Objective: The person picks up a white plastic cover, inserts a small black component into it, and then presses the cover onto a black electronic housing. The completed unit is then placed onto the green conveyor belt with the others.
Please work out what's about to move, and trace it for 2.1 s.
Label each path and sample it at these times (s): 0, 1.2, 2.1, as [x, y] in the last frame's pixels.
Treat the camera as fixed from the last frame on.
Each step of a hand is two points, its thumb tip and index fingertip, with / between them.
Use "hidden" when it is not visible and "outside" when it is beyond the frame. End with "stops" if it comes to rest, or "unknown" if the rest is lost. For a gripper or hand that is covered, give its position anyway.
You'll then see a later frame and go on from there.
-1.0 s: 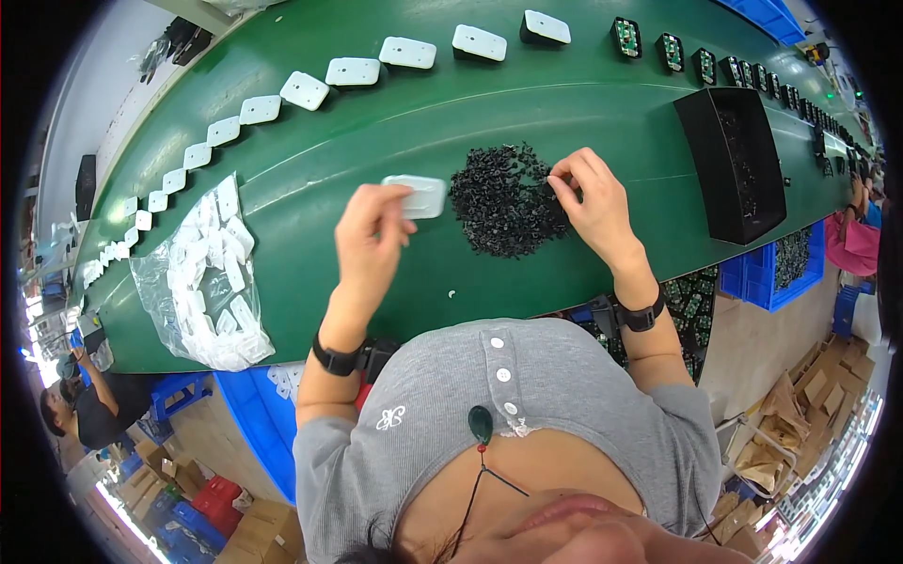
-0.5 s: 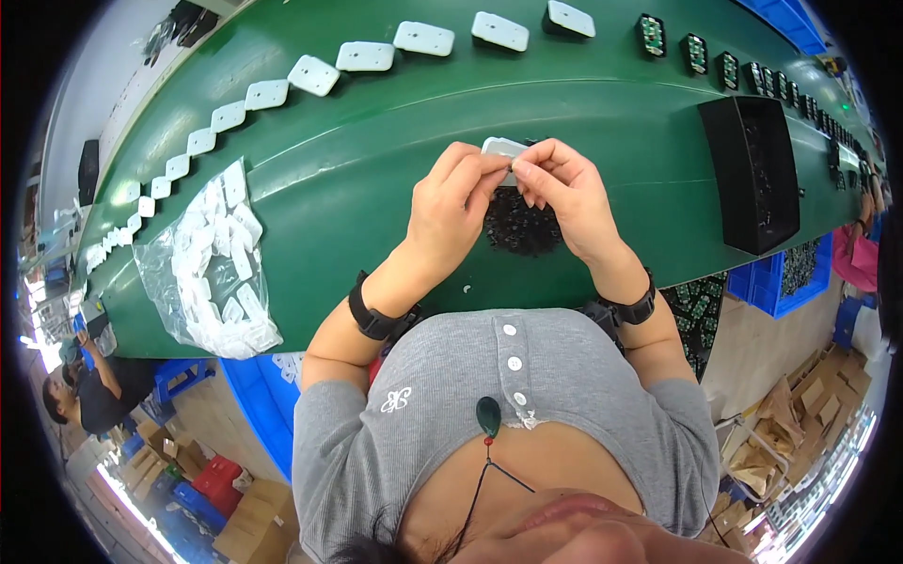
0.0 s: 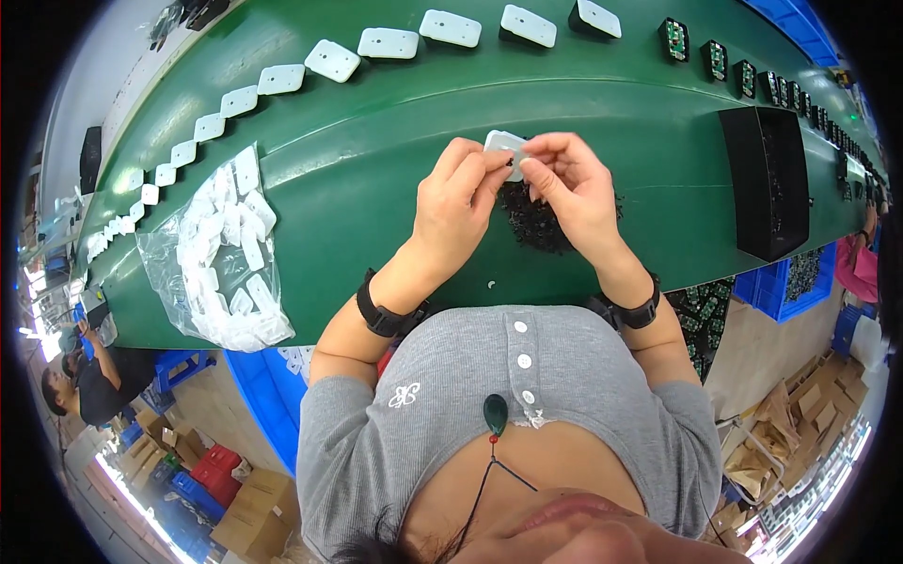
white plastic cover: [505, 152] [485, 173] [479, 203]
small black component: [509, 162] hidden [464, 204]
left hand: [503, 172]/[506, 159] [476, 188]/[475, 192] [442, 193]/[462, 191]
right hand: [525, 161]/[522, 158] [485, 184]/[503, 188] [475, 209]/[498, 193]

